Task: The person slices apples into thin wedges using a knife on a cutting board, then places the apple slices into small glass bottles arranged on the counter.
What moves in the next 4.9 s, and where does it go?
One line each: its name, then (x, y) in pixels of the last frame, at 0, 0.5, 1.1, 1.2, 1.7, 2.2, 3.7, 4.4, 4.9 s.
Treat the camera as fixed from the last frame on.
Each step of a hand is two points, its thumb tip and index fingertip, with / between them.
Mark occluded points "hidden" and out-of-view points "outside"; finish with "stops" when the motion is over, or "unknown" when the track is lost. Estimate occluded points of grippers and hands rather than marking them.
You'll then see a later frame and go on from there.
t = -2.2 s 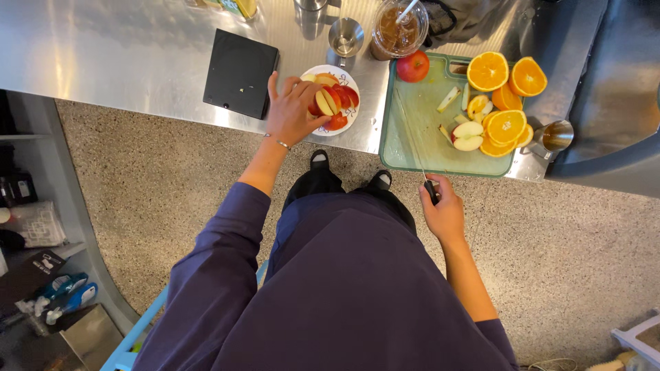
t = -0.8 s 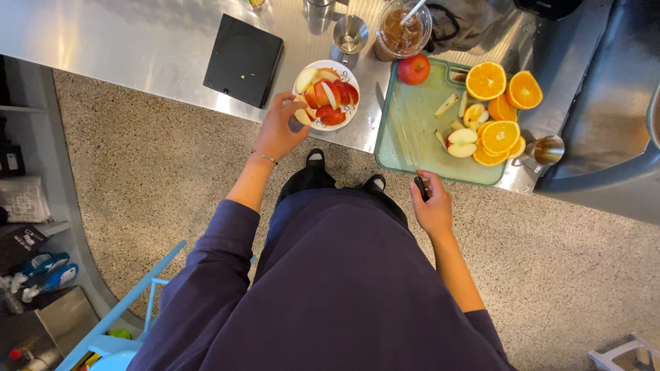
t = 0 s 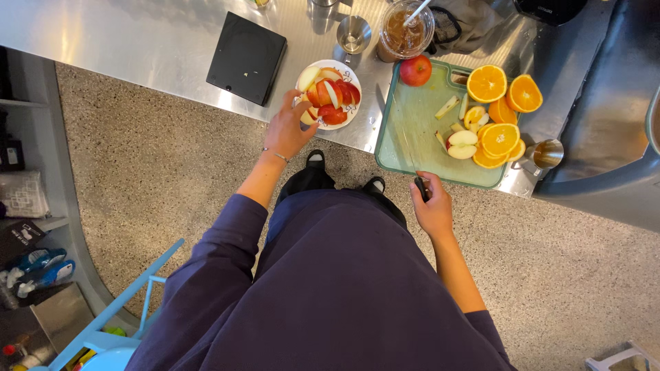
black-handled kitchen knife: (409, 150) (409, 151) (396, 143) (395, 143) (397, 143) (405, 153) (467, 206) (454, 192) (440, 182)
thin apple slice: (307, 116) (307, 117) (306, 117) (307, 117) (307, 111) (317, 103) (332, 109) stops
red-skinned apple piece: (462, 145) (462, 145) (462, 145) (462, 145) (462, 145) (462, 145) (412, 152) (417, 155) (424, 156)
left hand: (315, 127)/(310, 109) (314, 126)/(313, 106) (314, 127)/(311, 107) (314, 127)/(310, 103) (315, 122)/(310, 94) (325, 116)/(320, 81) (412, 165)/(412, 134) (401, 168)/(430, 128) (410, 175)/(430, 135)
right hand: (411, 185)/(418, 174) (411, 186)/(417, 175) (405, 185)/(413, 172) (404, 185)/(412, 172) (405, 186)/(413, 173) (410, 192)/(418, 182) (470, 239)/(475, 227) (456, 232)/(464, 222) (453, 212)/(458, 202)

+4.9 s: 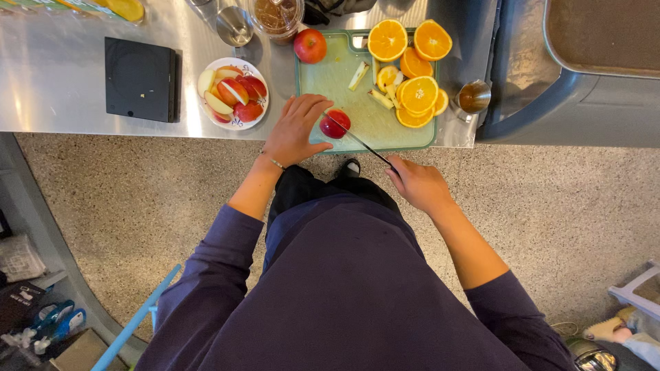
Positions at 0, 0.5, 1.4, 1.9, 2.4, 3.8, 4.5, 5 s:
black-handled kitchen knife: (366, 145) (363, 148) (361, 147) (360, 145) (359, 147) (364, 147) (368, 144) (379, 150)
red-skinned apple piece: (334, 124) (330, 126) (330, 131) (330, 129) (330, 132) (348, 119) (353, 120) (342, 127)
left hand: (329, 148)/(330, 100) (328, 145)/(335, 112) (331, 147)/(336, 121) (332, 146)/(336, 118) (332, 147)/(333, 119) (346, 135)/(339, 122) (353, 136)/(343, 121) (348, 140)/(335, 115)
right hand: (388, 173)/(392, 161) (385, 172)/(388, 160) (389, 170)/(391, 163) (383, 167)/(380, 148) (395, 177)/(381, 156) (387, 183)/(388, 159) (387, 180)/(392, 160) (404, 186)/(406, 165)

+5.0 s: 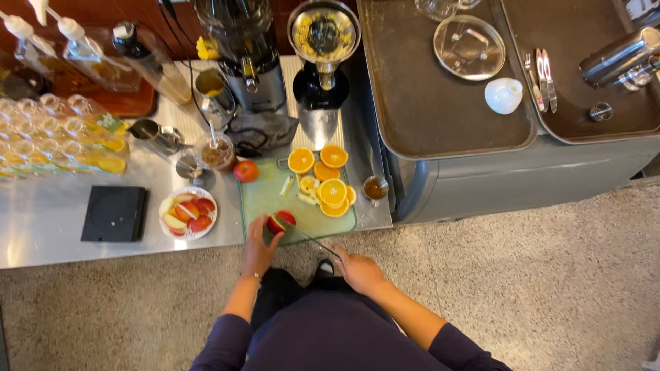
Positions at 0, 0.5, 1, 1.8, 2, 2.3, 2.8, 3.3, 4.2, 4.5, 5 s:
black-handled kitchen knife: (310, 238) (318, 235) (313, 237) (306, 228) (306, 229) (300, 227) (285, 227) (283, 224) (275, 213) (277, 220) (278, 220)
red-skinned apple piece: (274, 225) (254, 223) (249, 229) (271, 224) (272, 221) (269, 214) (272, 221) stops
left hand: (281, 234)/(267, 216) (250, 226)/(253, 215) (235, 222)/(257, 217) (262, 210)/(281, 213) (267, 215)/(278, 208) (270, 224)/(268, 201) (275, 231)/(268, 215) stops
right hand: (337, 265)/(337, 247) (333, 267)/(337, 262) (329, 264)/(332, 255) (313, 260)/(319, 259) (313, 260)/(319, 260) (309, 261)/(314, 254) (298, 262)/(302, 250) (296, 258)/(299, 246) (290, 252)/(294, 238) (292, 259)/(296, 246) (292, 258)/(297, 246)

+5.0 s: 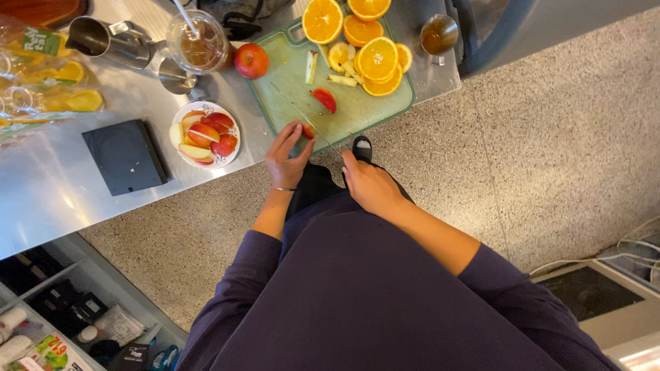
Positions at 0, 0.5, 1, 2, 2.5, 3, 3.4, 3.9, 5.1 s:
black-handled kitchen knife: (313, 128) (317, 132) (327, 139) (354, 101) (361, 93) (355, 117) (305, 120) (313, 112) (342, 93)
red-skinned apple piece: (307, 131) (309, 129) (310, 128) (277, 137) (280, 131) (301, 125) (292, 130) (303, 127) (335, 125)
left hand: (311, 139)/(298, 123) (311, 139)/(298, 124) (311, 139)/(298, 126) (289, 152)/(256, 139) (282, 143)/(271, 115) (308, 131)/(293, 113) (304, 131)/(290, 120) (313, 132)/(300, 122) (336, 136)/(336, 71)
right hand: (344, 170)/(345, 155) (348, 172)/(348, 158) (354, 176)/(355, 164) (383, 147)/(389, 127) (386, 143)/(394, 124) (375, 152)/(369, 127) (347, 166)/(335, 140) (356, 158)/(344, 131) (378, 133)/(370, 113)

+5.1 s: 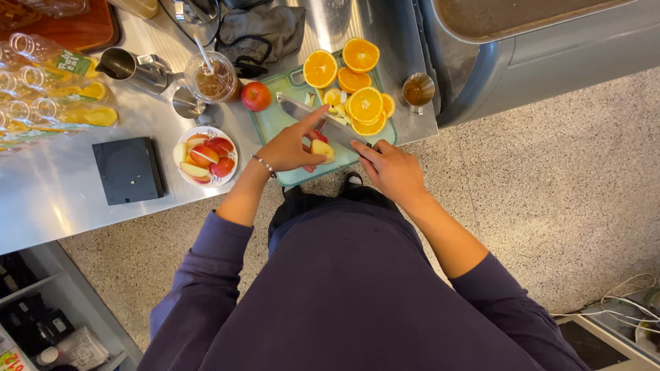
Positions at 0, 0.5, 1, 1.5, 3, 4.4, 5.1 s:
black-handled kitchen knife: (330, 126) (356, 132) (315, 160) (313, 163) (341, 127) (377, 144) (301, 165)
red-skinned apple piece: (322, 150) (277, 154) (289, 158) (292, 158) (283, 162) (296, 157) (210, 218)
thin apple slice: hidden hidden hidden hidden (251, 179) (217, 176) (217, 176)
left hand: (323, 162)/(326, 108) (282, 161)/(281, 148) (294, 175)/(281, 159) (299, 168)/(289, 157) (241, 198)/(220, 171) (307, 163)/(297, 146) (202, 223)/(223, 209)
right hand: (361, 162)/(354, 144) (370, 173)/(373, 158) (343, 195)/(343, 181) (341, 197)/(341, 184) (352, 170)/(348, 153) (379, 180)/(383, 166) (322, 194)/(311, 178)

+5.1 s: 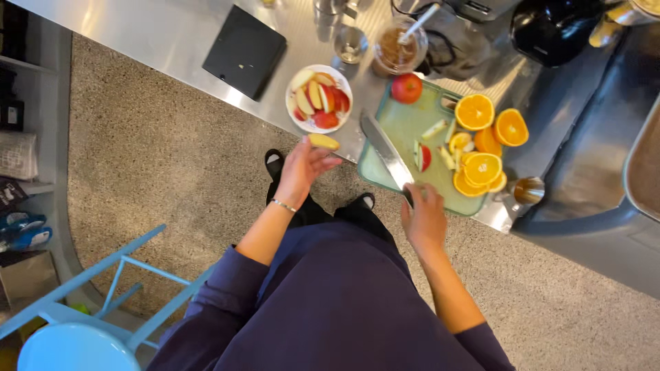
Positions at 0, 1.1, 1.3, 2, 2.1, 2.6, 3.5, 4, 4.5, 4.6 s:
black-handled kitchen knife: (391, 160) hidden hidden hidden hidden (420, 177) (420, 177) (414, 182) (412, 176) (411, 174)
red-skinned apple piece: (324, 141) outside outside outside outside (295, 101) (400, 167) (409, 169) (424, 183) (423, 180)
left hand: (304, 136)/(324, 140) (220, 64)/(237, 67) (222, 75)/(236, 75) (229, 79)/(238, 76) (231, 78)/(239, 76) (281, 110)/(295, 105) (383, 177)/(391, 154) (393, 173)/(394, 162) (398, 185)/(401, 183) (398, 181)/(398, 180)
right hand: (405, 202)/(411, 183) outside outside outside outside (313, 125)/(321, 110) (395, 184)/(406, 175) (429, 221)/(457, 199) (431, 218)/(447, 202) (430, 220)/(446, 203)

